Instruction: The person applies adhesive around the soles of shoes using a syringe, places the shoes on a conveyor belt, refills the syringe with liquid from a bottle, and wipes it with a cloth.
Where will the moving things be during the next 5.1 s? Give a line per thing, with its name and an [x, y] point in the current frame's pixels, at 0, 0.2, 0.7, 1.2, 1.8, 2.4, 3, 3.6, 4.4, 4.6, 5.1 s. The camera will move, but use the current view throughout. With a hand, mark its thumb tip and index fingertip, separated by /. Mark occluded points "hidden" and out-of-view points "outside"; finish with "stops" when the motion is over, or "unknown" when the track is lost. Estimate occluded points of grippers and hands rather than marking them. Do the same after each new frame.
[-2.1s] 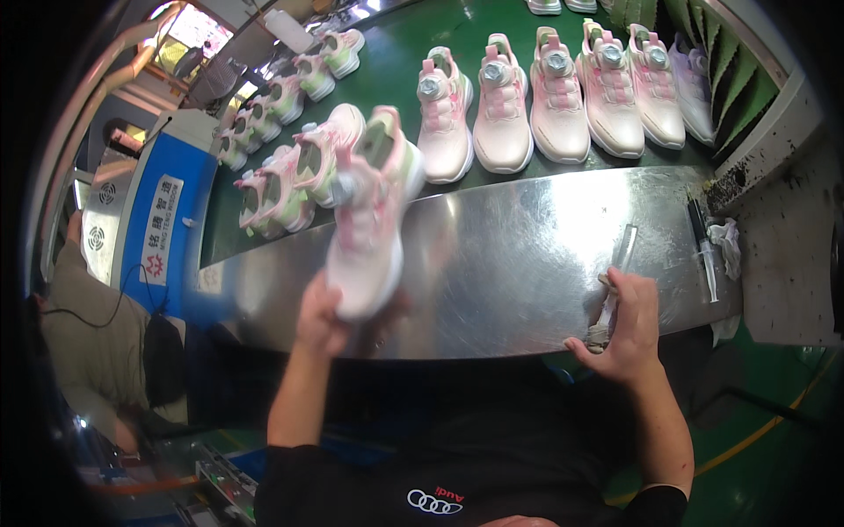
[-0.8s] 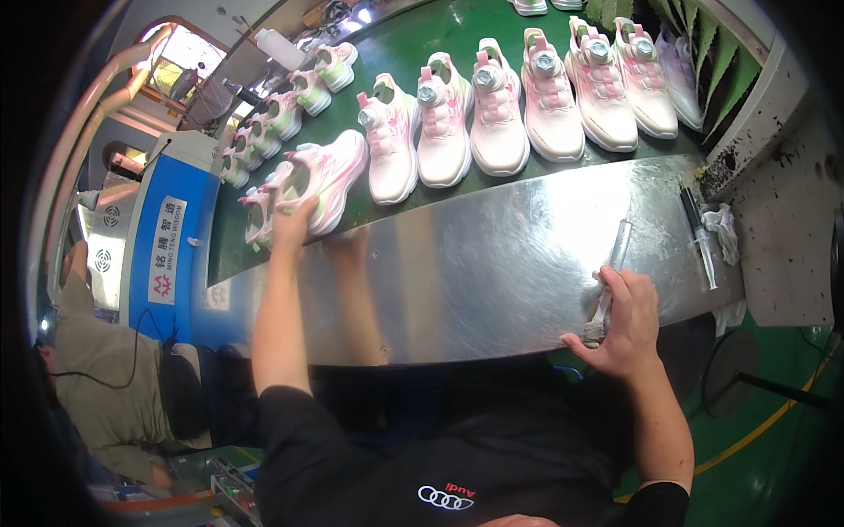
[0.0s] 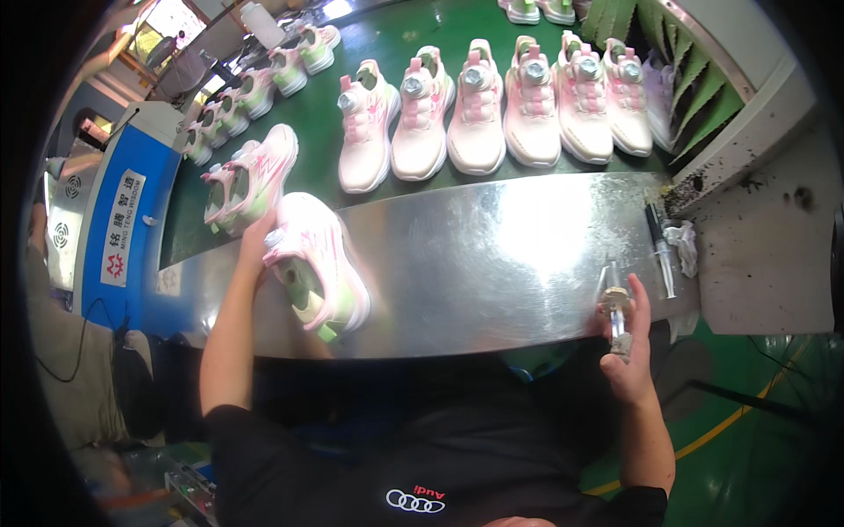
pink and white sneaker: [316, 263] [328, 256] [409, 275] [403, 309] [398, 310] [380, 282] [391, 261] [420, 266] [403, 289] [404, 290] [419, 318]
clear syringe with padded grip: [615, 306] [615, 324] [621, 333] [535, 356] [525, 352] [541, 338] [536, 373] [543, 399] [522, 382] [507, 377] [509, 382]
left hand: [268, 218]/[270, 209] [300, 197]/[310, 192] [387, 243]/[399, 182] [402, 322]/[396, 232] [394, 329]/[391, 233] [371, 277]/[376, 196] [346, 233]/[379, 192] [343, 199]/[385, 188] [294, 251]/[326, 252] [292, 282]/[315, 272] [342, 387]/[360, 346]
right hand: [599, 370]/[629, 281] [599, 389]/[631, 292] [702, 476]/[629, 301] [686, 496]/[539, 342] [689, 481]/[528, 333] [665, 461]/[553, 324] [617, 476]/[539, 360] [608, 492]/[545, 394] [556, 479]/[518, 374] [522, 474]/[503, 367] [517, 485]/[504, 370]

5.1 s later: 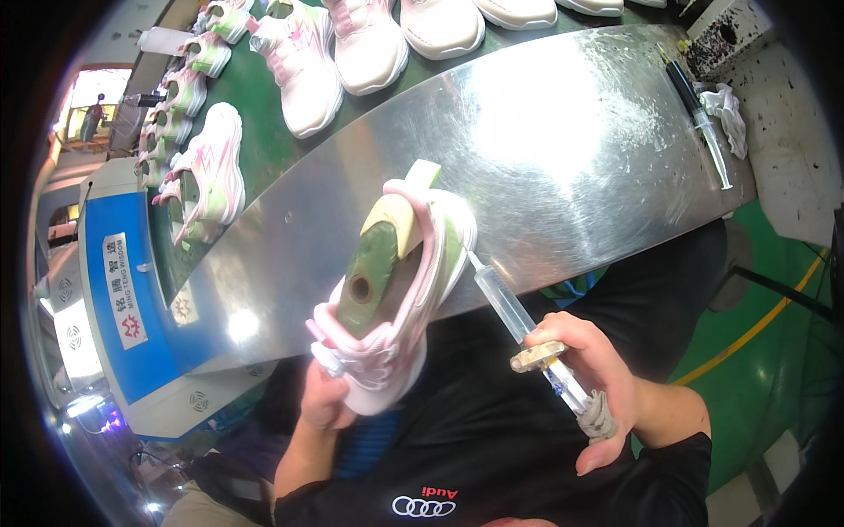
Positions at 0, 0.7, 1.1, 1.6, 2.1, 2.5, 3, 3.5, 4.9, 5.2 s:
pink and white sneaker: [393, 290] [417, 299] [459, 284] [482, 276] [473, 258] [458, 252] [437, 251] [344, 314] [265, 80] [265, 80]
pink and white sneaker: [212, 169] [212, 169] [212, 169] [212, 169] [212, 169] [212, 169] [212, 169] [212, 169] [223, 153] [218, 200]
clear syringe with padded grip: [538, 345] [591, 438] [657, 471] [662, 457] [623, 437] [605, 427] [609, 427] [623, 252] [644, 227] [643, 221]
left hand: [345, 386]/[357, 321] [445, 410]/[484, 341] [522, 377]/[555, 303] [549, 335]/[584, 282] [548, 322]/[608, 288] [536, 326]/[599, 292] [539, 318]/[590, 288] [346, 402]/[374, 330] [219, 172]/[195, 163] [197, 244]/[178, 219]
right hand: [568, 476]/[528, 332] outside/[576, 428] outside/[657, 483] outside/[659, 486] [559, 521]/[597, 473] [549, 485]/[576, 460] [553, 484]/[585, 458] [579, 315]/[617, 236] [622, 307]/[636, 213] [622, 307]/[633, 208]

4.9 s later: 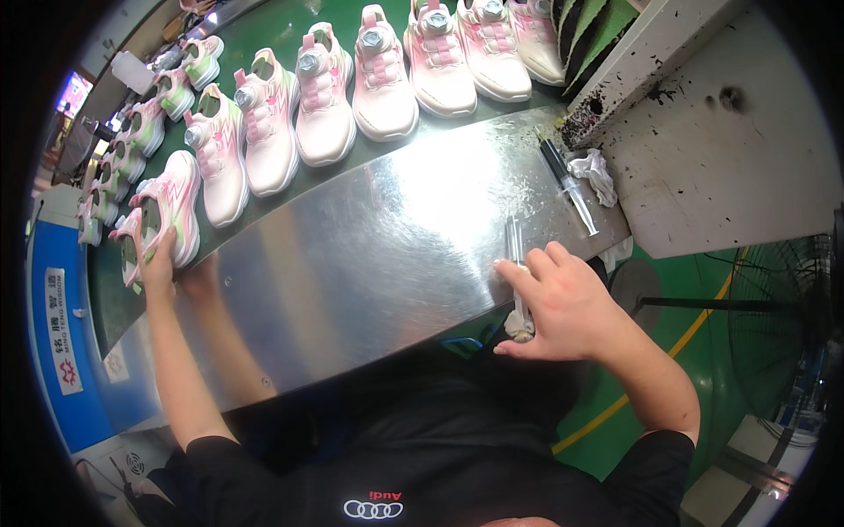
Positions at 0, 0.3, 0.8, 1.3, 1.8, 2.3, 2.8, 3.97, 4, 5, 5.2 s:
pink and white sneaker: [171, 211] [165, 256] [211, 326] [230, 314] [314, 272] [276, 339] [251, 359] [283, 297] [284, 295] [315, 290] [313, 290]
clear syringe with padded grip: [517, 277] [514, 272] [565, 238] [560, 255] [544, 278] [458, 351] [392, 383] [453, 336] [455, 337] [487, 366] [485, 365]
left hand: [166, 229]/[144, 215] [143, 295]/[127, 267] [188, 391]/[159, 347] [183, 256]/[194, 245] [255, 224]/[266, 179] [285, 332]/[265, 237] [298, 358]/[266, 263] [232, 282]/[248, 216] [230, 278]/[248, 214] [218, 226]/[259, 201] [221, 222]/[256, 201]
right hand: [508, 342]/[508, 267] [506, 341]/[503, 263] [648, 254]/[560, 217] [598, 319]/[562, 230] [594, 383]/[547, 251] [714, 446]/[437, 340] [618, 524]/[376, 347] [610, 425]/[455, 318] [607, 425]/[456, 319] [593, 433]/[484, 356] [582, 431]/[481, 356]

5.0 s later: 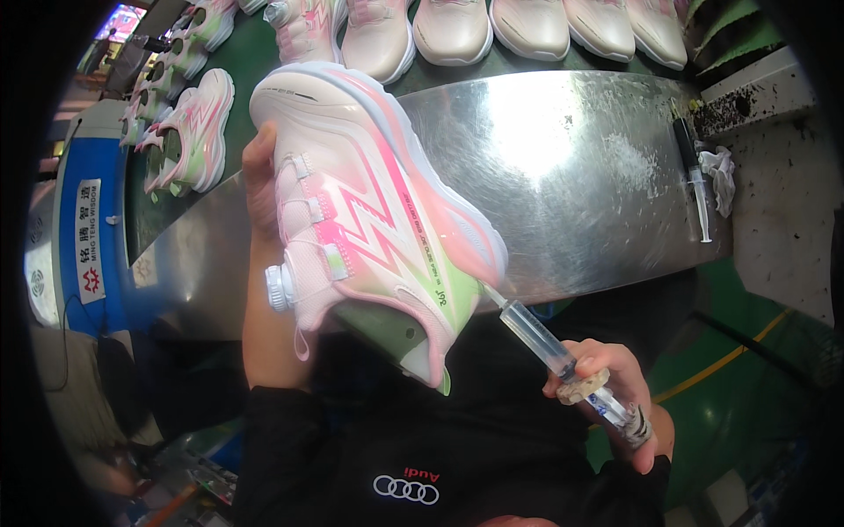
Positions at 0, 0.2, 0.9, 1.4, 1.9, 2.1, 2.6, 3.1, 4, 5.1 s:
pink and white sneaker: [376, 224] [376, 223] [361, 253] [390, 288] [400, 295] [428, 286] [463, 279] [469, 247] [374, 291] [300, 47]
clear syringe with padded grip: [571, 372] [567, 368] [519, 346] [511, 371] [560, 469] [598, 493] [616, 480] [580, 449] [629, 337] [575, 239]
left hand: [259, 130]/[320, 103] [265, 126]/[316, 103] [248, 274]/[258, 260] [333, 394]/[353, 325] [417, 405]/[464, 342] [468, 393]/[508, 337] [511, 360]/[540, 321] [537, 336]/[568, 305] [376, 413]/[412, 334] [211, 193]/[223, 181]
right hand: [648, 479]/[575, 362] [637, 471]/[569, 359] [549, 468]/[514, 332] [532, 500]/[506, 359] outside/[553, 464] outside/[590, 498] outside/[612, 501] [521, 520]/[560, 472] [559, 401]/[629, 338] [528, 279]/[580, 203]

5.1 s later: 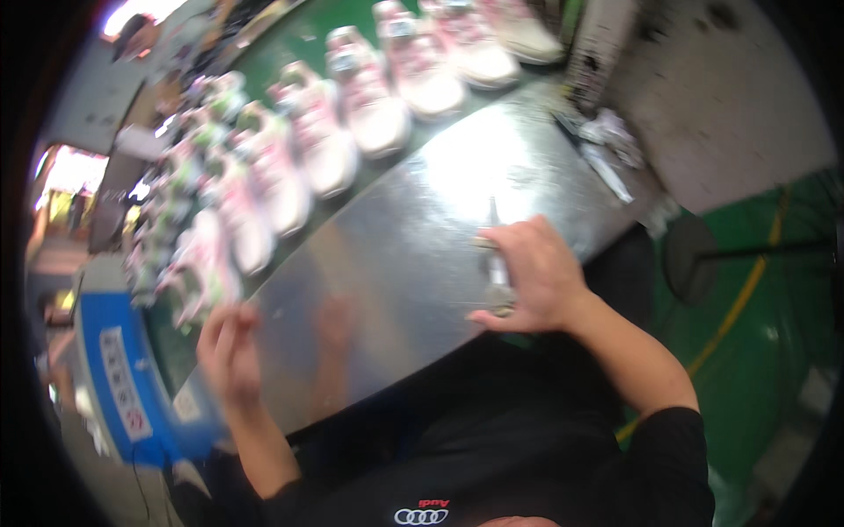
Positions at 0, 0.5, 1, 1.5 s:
clear syringe with padded grip: [497, 263] [487, 244] [489, 244] [554, 277]
left hand: [227, 329]/[232, 319] outside outside outside
right hand: [478, 311]/[484, 235] [464, 314]/[481, 235] [462, 311]/[481, 234] [517, 339]/[545, 249]

